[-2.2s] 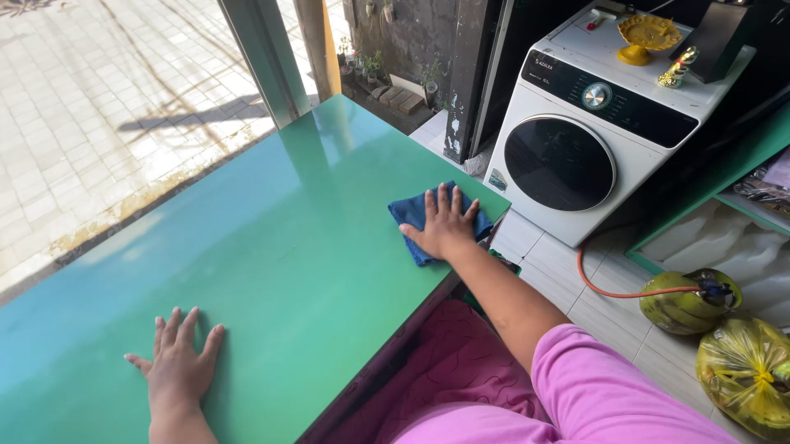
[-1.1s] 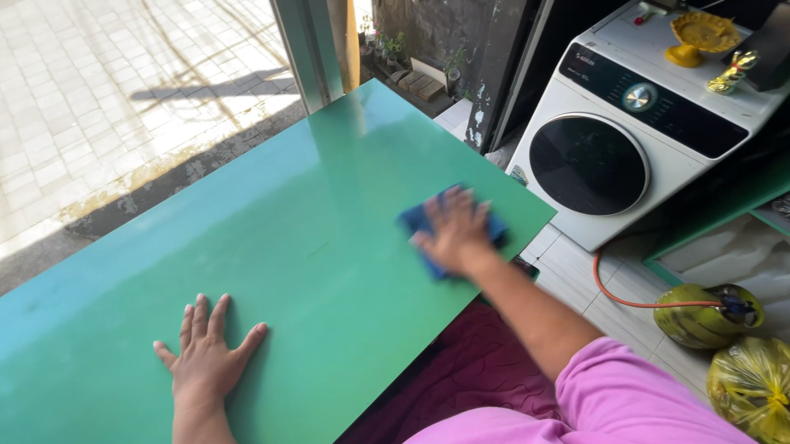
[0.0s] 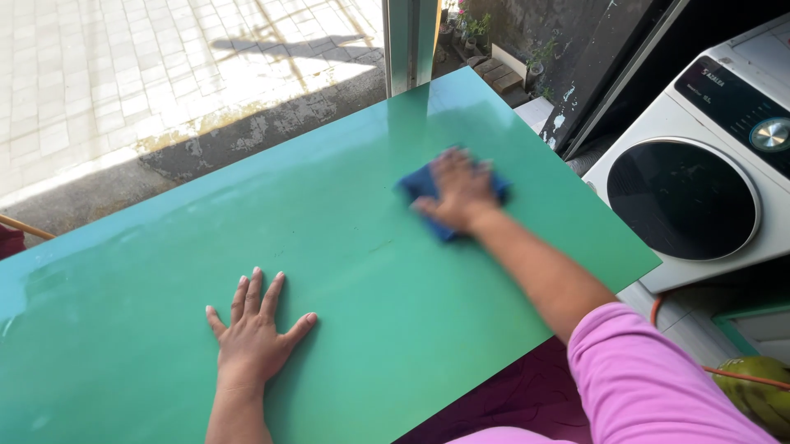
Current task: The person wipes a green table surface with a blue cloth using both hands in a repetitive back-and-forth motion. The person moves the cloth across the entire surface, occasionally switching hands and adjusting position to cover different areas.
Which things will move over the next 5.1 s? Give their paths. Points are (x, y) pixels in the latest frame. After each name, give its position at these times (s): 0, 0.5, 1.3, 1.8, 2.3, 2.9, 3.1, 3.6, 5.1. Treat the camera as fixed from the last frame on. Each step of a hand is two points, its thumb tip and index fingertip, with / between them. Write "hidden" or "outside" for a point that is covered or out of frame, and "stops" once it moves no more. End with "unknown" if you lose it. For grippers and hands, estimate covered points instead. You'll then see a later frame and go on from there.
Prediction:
blue cloth: (452, 195) (455, 126) (327, 173) (428, 238) (600, 253) (512, 272) (370, 339) (455, 267) (441, 332)
left hand: (313, 317)/(278, 277) (316, 321)/(280, 279) (316, 318)/(279, 275) (314, 317)/(282, 278) (302, 345)/(282, 318) outside outside outside outside
right hand: (414, 204)/(437, 159) (417, 125)/(452, 95) (294, 194)/(297, 151) (391, 255)/(406, 210) (553, 243)/(592, 218) (464, 272)/(504, 232) (331, 373)/(339, 309) (412, 271)/(442, 234) (409, 348)/(415, 302)

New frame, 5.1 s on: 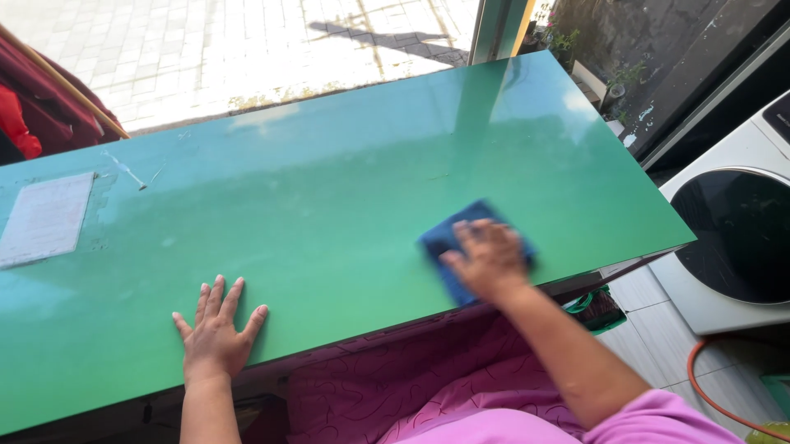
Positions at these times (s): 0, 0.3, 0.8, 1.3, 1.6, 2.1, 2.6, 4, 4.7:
blue cloth: (476, 250) (516, 228) (574, 225) (503, 274) (598, 240) (611, 237) (600, 243) (515, 222) (505, 267)
right hand: (447, 257)/(460, 223) (477, 228)/(505, 200) (540, 217)/(564, 195) (472, 291)/(478, 249) (567, 233)/(588, 206) (579, 229)/(602, 203) (569, 236)/(591, 215) (481, 225)/(505, 185) (482, 292)/(474, 247)

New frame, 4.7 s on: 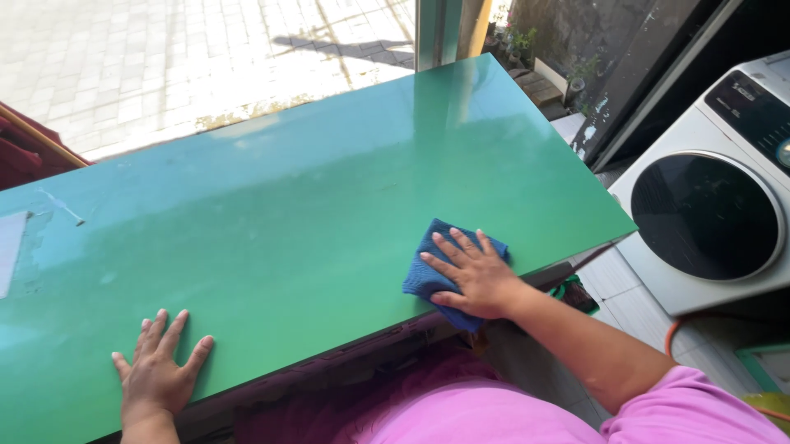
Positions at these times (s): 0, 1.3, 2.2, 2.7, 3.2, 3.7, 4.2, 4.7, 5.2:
blue cloth: (454, 271) (468, 264) (468, 232) (454, 233) (470, 198) (478, 120) (511, 83) (329, 176) (484, 174)
left hand: (209, 340)/(186, 313) (204, 338)/(183, 319) (203, 342)/(181, 322) (235, 335)/(210, 307) (297, 279)/(271, 245) (300, 285)/(273, 248) (296, 293)/(269, 249) stops
right hand: (434, 299)/(422, 254) (443, 303)/(423, 277) (441, 244)/(456, 207) (436, 251)/(441, 214) (452, 208)/(454, 181) (455, 121)/(474, 103) (495, 82)/(518, 72) (319, 193)/(309, 172) (462, 181)/(480, 154)

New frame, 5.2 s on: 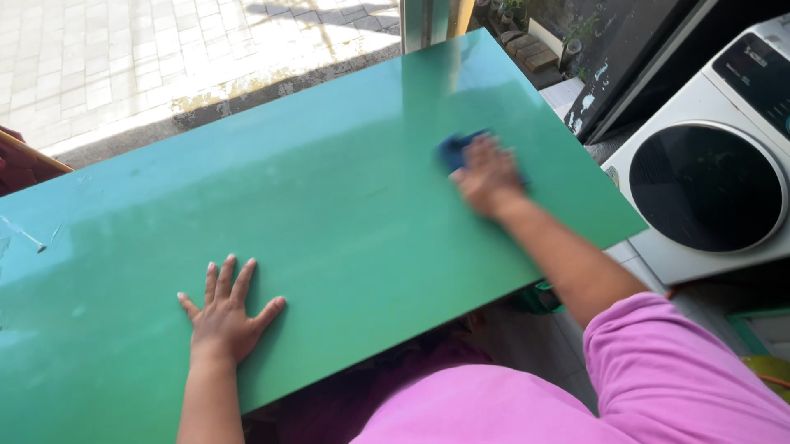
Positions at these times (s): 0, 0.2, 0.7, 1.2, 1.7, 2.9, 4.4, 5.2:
blue cloth: (479, 163) (376, 271) (391, 269) (396, 275) (135, 354) (74, 386) (143, 341) (66, 245)
left hand: (282, 301)/(252, 262) (278, 300)/(250, 263) (362, 309)/(364, 286) (431, 300)/(406, 253) (185, 335)/(140, 324) (122, 371)/(85, 353) (192, 344)/(160, 307) (108, 225)/(74, 221)
right hand: (455, 172)/(474, 141) (368, 306)/(349, 273) (407, 308)/(390, 306) (461, 240)/(462, 220) (459, 237)/(463, 220) (453, 244)/(463, 222) (423, 233)/(445, 199) (320, 217)/(333, 175)

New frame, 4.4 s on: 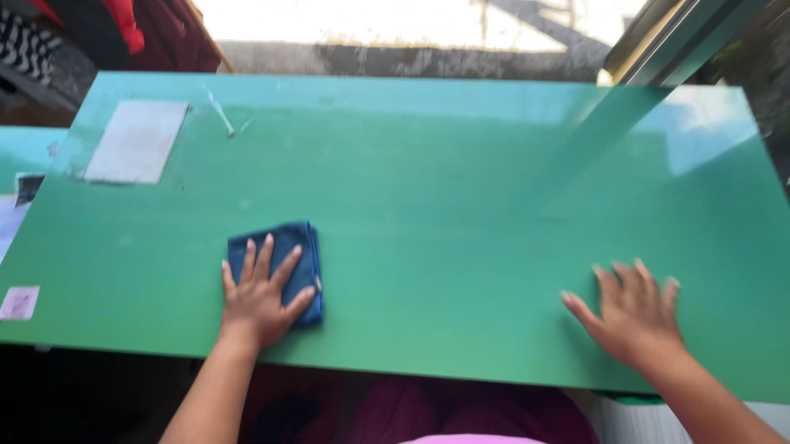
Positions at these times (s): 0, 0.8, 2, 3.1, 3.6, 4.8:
blue cloth: (275, 274) (244, 158) (370, 149) (296, 312) (291, 309) (535, 309)
left hand: (310, 295)/(298, 249) (282, 155)/(255, 137) (402, 161)/(386, 134) (337, 330)/(318, 286) (333, 321)/(309, 279) (382, 323)/(363, 279)
right hand: (566, 298)/(599, 272) (471, 235)/(497, 197) (474, 233)/(501, 198) (473, 229)/(501, 195) (491, 316)/(504, 282) (479, 322)/(493, 285)

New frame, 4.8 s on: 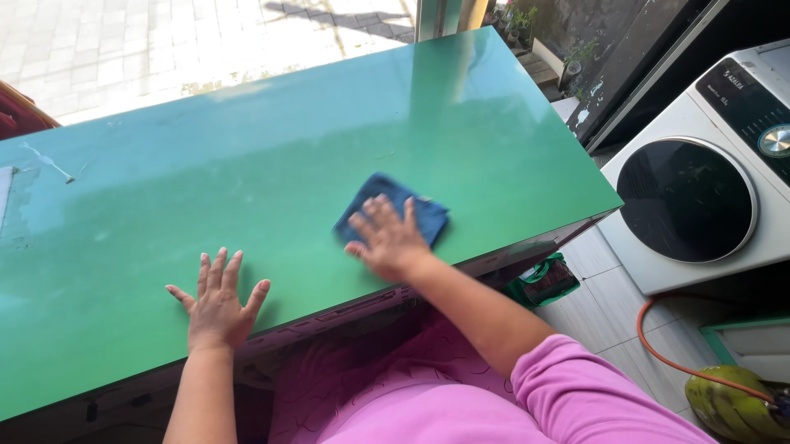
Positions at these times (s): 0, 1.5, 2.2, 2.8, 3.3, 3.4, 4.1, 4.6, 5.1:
blue cloth: (391, 222) (553, 177) (453, 222) (414, 230) (438, 180) (410, 217) (441, 198) (439, 225) (470, 217)
left hand: (269, 282)/(242, 255) (258, 287)/(234, 259) (259, 290)/(234, 261) (261, 291)/(236, 263) (264, 290)/(238, 257) (263, 288)/(236, 254) (263, 287)/(240, 258) (258, 287)/(238, 262) (364, 295)/(340, 229)
right hand: (348, 247)/(355, 217) (511, 162)/(539, 145) (417, 240)/(425, 201) (385, 253)/(380, 217) (405, 195)/(414, 159) (388, 248)/(375, 211) (418, 224)/(411, 189) (413, 248)/(408, 211) (440, 251)/(440, 211)

